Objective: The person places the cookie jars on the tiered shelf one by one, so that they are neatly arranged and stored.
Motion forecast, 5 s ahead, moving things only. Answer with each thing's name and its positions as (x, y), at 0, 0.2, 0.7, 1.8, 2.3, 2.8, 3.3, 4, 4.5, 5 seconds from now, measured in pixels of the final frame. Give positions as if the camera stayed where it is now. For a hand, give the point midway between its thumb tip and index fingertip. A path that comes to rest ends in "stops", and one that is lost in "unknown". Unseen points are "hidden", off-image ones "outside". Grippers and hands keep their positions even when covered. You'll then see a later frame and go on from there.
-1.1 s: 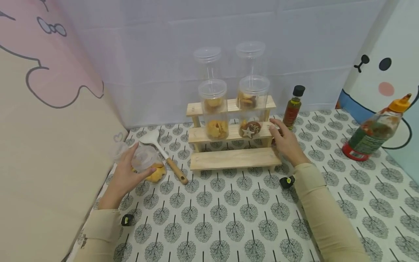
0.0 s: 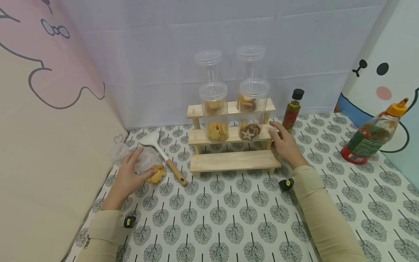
clear lidded jar of yellow cookies: (150, 166) (150, 166) (150, 166) (158, 160) (190, 153) (213, 155) (218, 154) stops
left hand: (148, 158) (148, 158) (148, 158) (157, 153) (192, 147) (216, 150) (221, 149) stops

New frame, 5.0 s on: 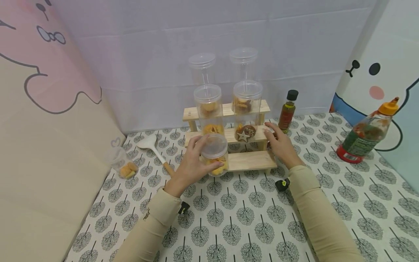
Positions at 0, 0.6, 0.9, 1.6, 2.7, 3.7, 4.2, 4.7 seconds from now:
clear lidded jar of golden biscuits: (123, 163) (123, 163) (123, 163) (123, 163) (123, 163) (122, 163) (126, 165) (148, 168)
left hand: (215, 148) (167, 149) (136, 148) (116, 153) (121, 153) (120, 154) (125, 154) (150, 159)

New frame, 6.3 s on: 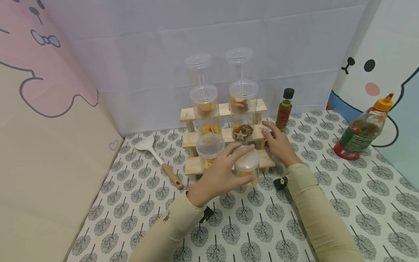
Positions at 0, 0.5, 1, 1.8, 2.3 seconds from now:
clear lidded jar of golden biscuits: (247, 167) (250, 156) (249, 151) (248, 149) hidden
left hand: (253, 162) (256, 147) (255, 143) (254, 141) unknown

